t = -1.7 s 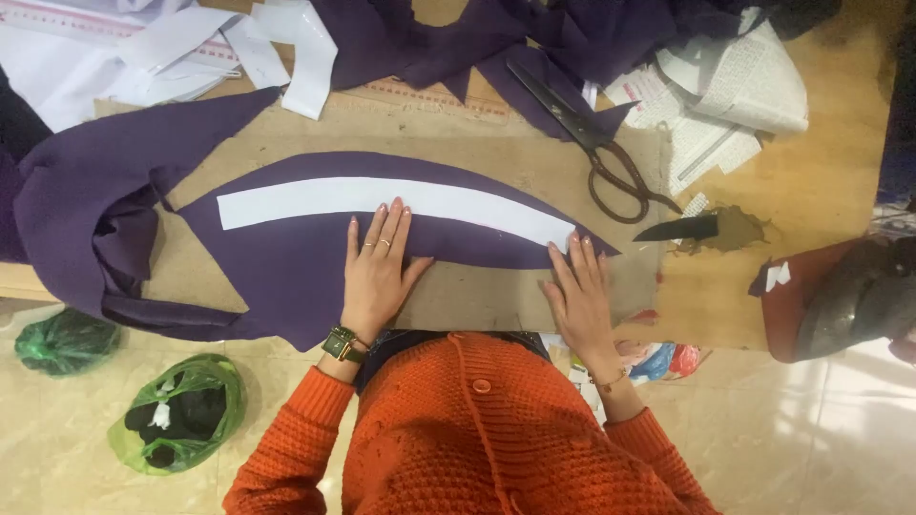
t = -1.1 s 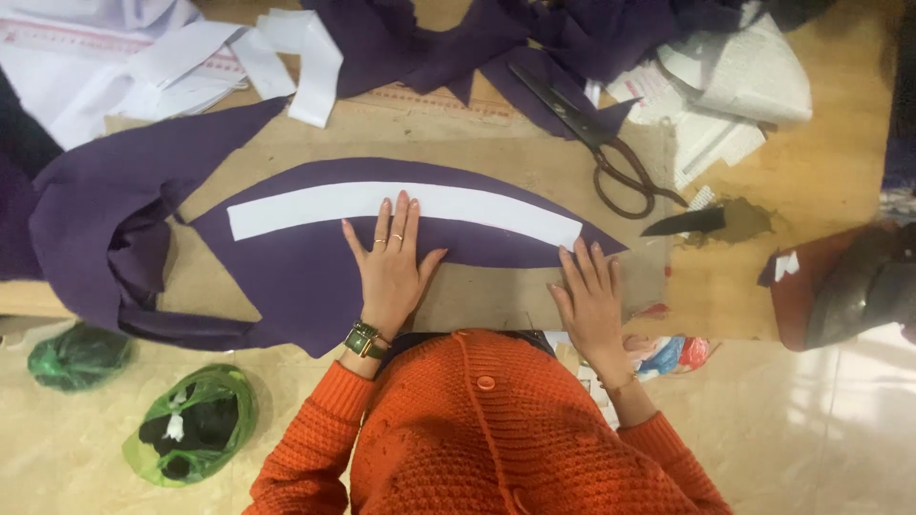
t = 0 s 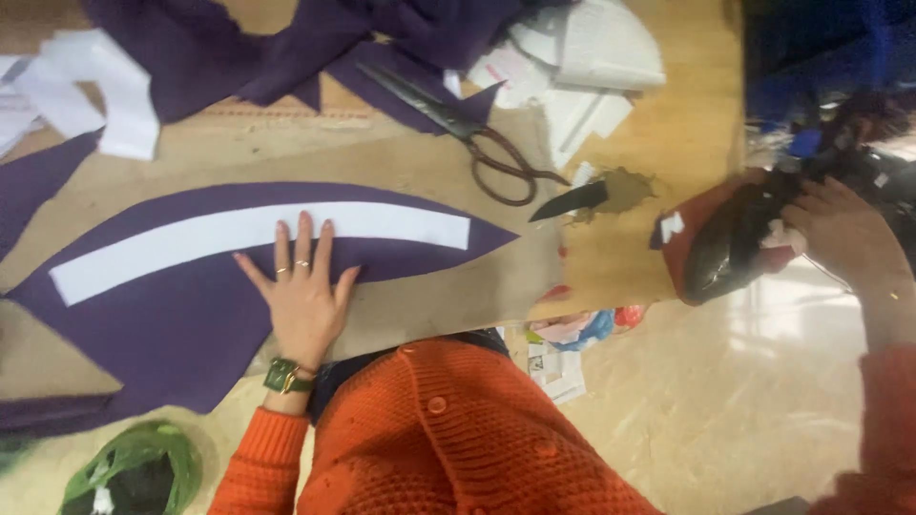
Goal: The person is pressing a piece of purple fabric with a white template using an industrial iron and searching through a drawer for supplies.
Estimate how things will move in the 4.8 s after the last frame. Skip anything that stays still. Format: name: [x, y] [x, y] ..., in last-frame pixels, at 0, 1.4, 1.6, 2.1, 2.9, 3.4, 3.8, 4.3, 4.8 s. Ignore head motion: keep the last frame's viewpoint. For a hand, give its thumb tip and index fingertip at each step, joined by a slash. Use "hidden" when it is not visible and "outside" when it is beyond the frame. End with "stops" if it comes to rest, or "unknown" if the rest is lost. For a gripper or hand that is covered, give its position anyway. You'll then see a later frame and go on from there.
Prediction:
industrial steam iron: [766, 229] [523, 263] [532, 267] [493, 320] [388, 241] [397, 246] [449, 311] [331, 300] [270, 236]
left hand: [359, 266]/[329, 218] [410, 280]/[404, 229] [409, 279]/[403, 228] [357, 263]/[333, 217] [321, 268]/[299, 222] [322, 266]/[304, 222] [317, 267]/[296, 225] [252, 271]/[229, 236] [235, 267]/[213, 234]
right hand: [792, 233]/[787, 221] [527, 267]/[560, 239] [536, 274]/[566, 246] [516, 319]/[538, 278] [406, 253]/[426, 211] [423, 256]/[440, 215] [482, 329]/[503, 287] [372, 321]/[393, 261] [303, 254]/[316, 206]

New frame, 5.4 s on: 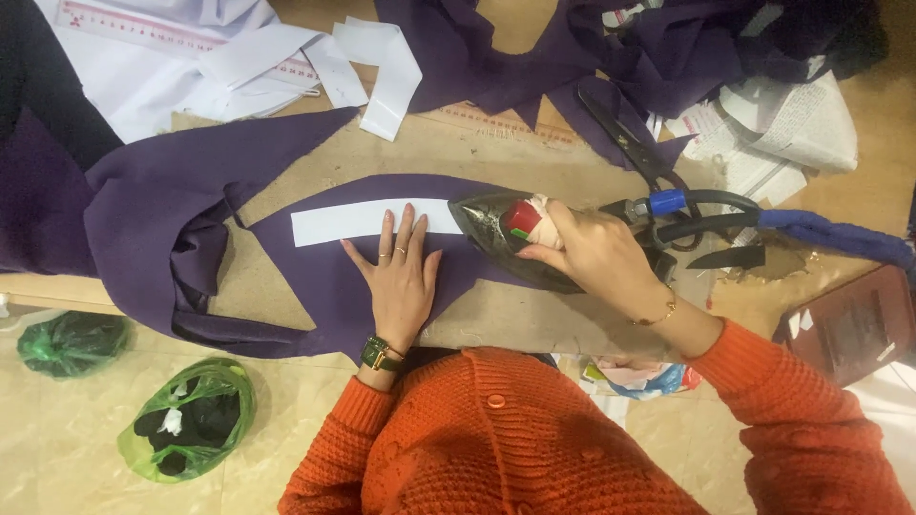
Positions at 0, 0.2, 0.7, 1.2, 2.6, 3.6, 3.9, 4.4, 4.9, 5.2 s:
industrial steam iron: [541, 236] [541, 237] [626, 300] [615, 344] [431, 224] [432, 206] [499, 164] [346, 234] [320, 239] [319, 239]
left hand: [441, 248]/[425, 217] [438, 247]/[426, 217] [437, 246]/[428, 216] [358, 256]/[336, 224] [336, 260]/[316, 233] [336, 258]/[315, 230] [283, 275]/[255, 247] [223, 297]/[203, 274] [233, 289]/[207, 266] [233, 286]/[206, 265]
right hand: [526, 256]/[551, 219] [526, 256]/[552, 220] [626, 320]/[645, 274] [619, 372]/[621, 283] [421, 246]/[416, 191] [420, 220]/[431, 149] [504, 171]/[511, 62] [337, 247]/[314, 168] [306, 263]/[296, 194] [308, 262]/[300, 194]

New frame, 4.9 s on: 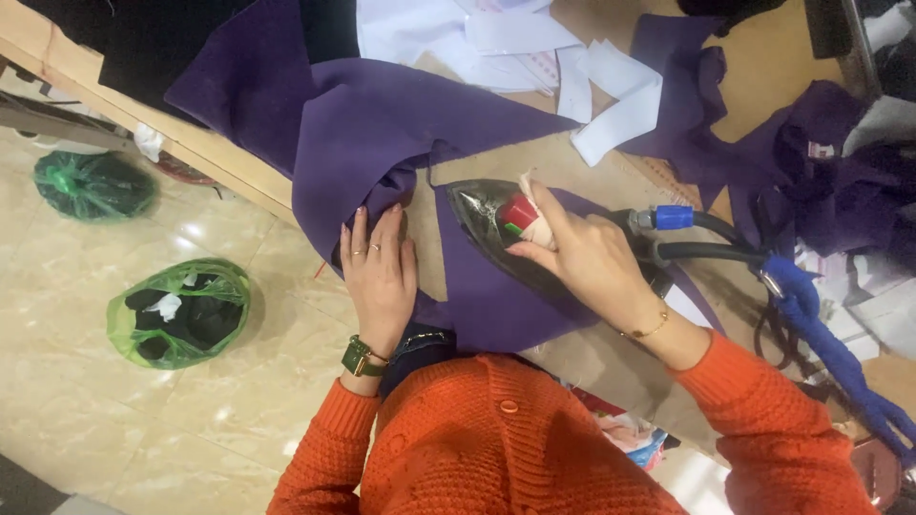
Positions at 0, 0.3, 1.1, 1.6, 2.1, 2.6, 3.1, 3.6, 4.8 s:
industrial steam iron: [535, 236] [533, 235] [535, 236] [677, 364] [754, 436] outside outside outside outside
left hand: [406, 238]/[397, 207] [405, 234]/[395, 206] [405, 234]/[396, 205] [471, 246]/[467, 217] [607, 321]/[618, 276] [662, 364]/[691, 323] [682, 369]/[712, 332] [676, 369]/[708, 331] [560, 308]/[567, 264]
right hand: [512, 252]/[531, 186] [515, 252]/[533, 187] [519, 248]/[545, 179] [657, 379]/[673, 311] [711, 464]/[737, 434] outside outside [896, 483]/outside [759, 153]/[769, 120]

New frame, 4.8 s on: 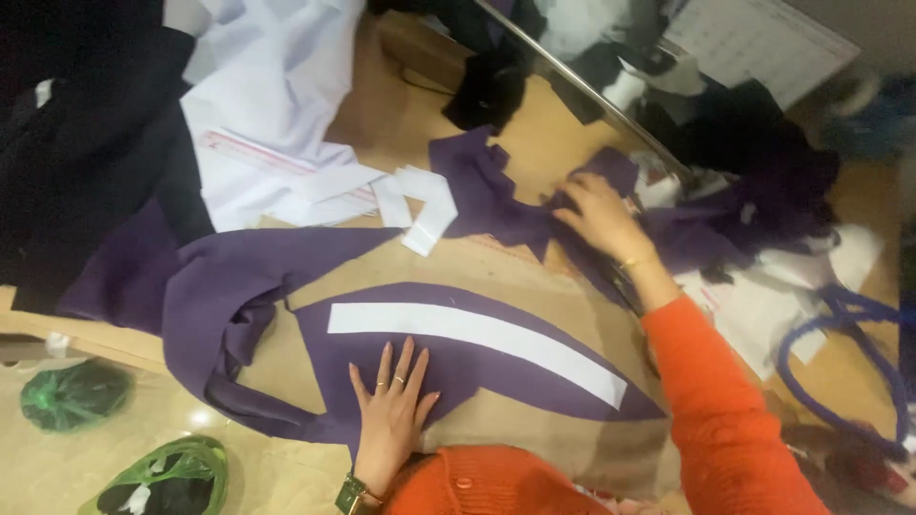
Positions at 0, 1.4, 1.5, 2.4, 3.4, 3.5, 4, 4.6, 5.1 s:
purple fabric piece with white strip: [422, 343] [420, 354] [425, 340] [402, 336] stops
wooden drawer: hidden [62, 406] [62, 406] [118, 330] [110, 425] [98, 435] [123, 431] [133, 426] [133, 426]
left hand: [437, 393]/[425, 350] [314, 356]/[314, 317] [340, 331]/[325, 296] [218, 363]/[219, 363] outside outside outside [37, 449]/[6, 442] [196, 507]/[212, 481]
right hand: [556, 213]/[554, 187] [465, 489]/[456, 463] [453, 512]/[444, 485] outside/[257, 508] outside outside outside outside outside/[314, 508]

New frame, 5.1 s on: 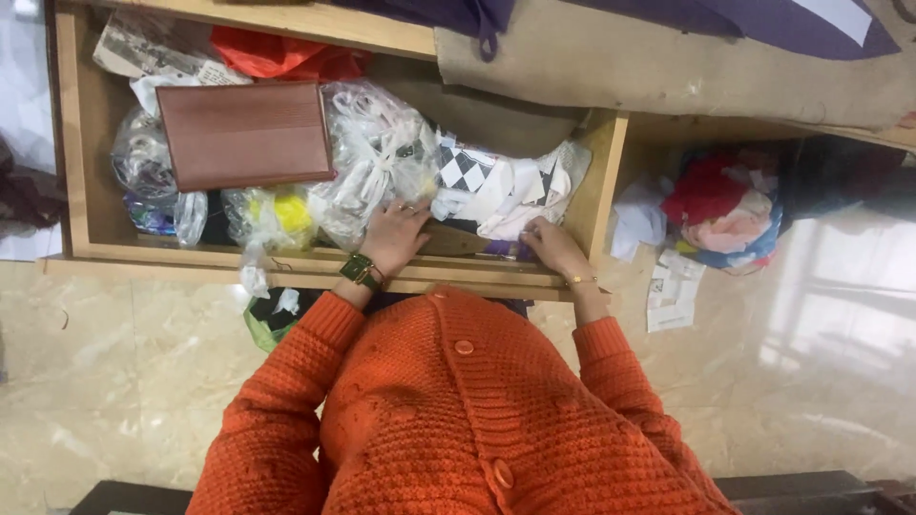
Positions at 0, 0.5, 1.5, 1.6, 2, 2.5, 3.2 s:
wooden drawer: [341, 175] [347, 172] [397, 82] [434, 61] hidden hidden hidden
left hand: [430, 238]/[432, 217] [424, 257]/[418, 218] [446, 107]/[397, 66] [510, 97]/[476, 56] [746, 51]/[754, 5] [743, 26]/outside [730, 24]/[696, 17]
right hand: [520, 238]/[522, 232] [527, 276]/[517, 244] [626, 145]/[646, 107] [680, 129]/[699, 91] [828, 49]/[864, 2] outside outside

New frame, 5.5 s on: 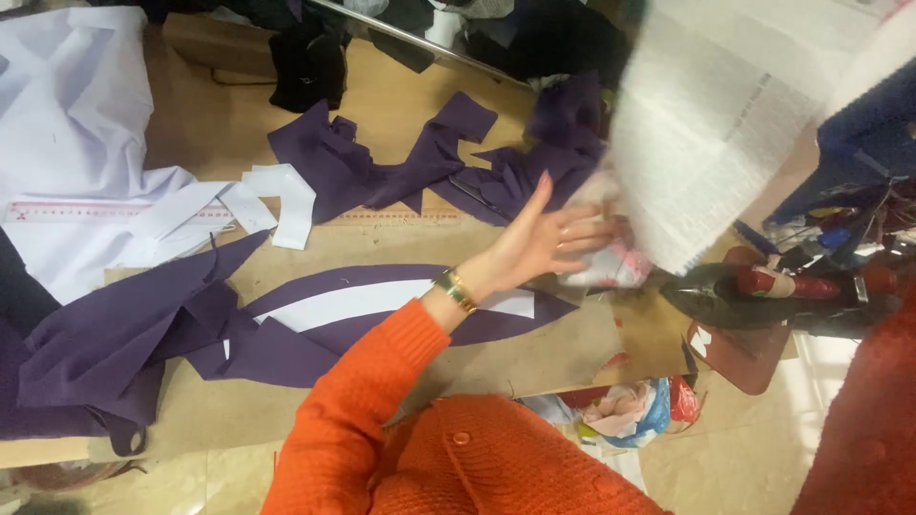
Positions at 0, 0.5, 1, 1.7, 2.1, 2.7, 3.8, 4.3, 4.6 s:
cut newspaper sheet: [730, 122] [545, 82] [431, 66] [389, 156] [401, 168] [453, 219] [474, 269] [467, 266] [464, 262]
left hand: [541, 175]/[602, 210] [471, 44]/[471, 30] [303, 63]/[277, 43] [251, 149]/[206, 147] [287, 203]/[285, 193] [316, 255]/[314, 263] [422, 313]/[415, 283] [400, 293]/[397, 300] [401, 294]/[395, 303]

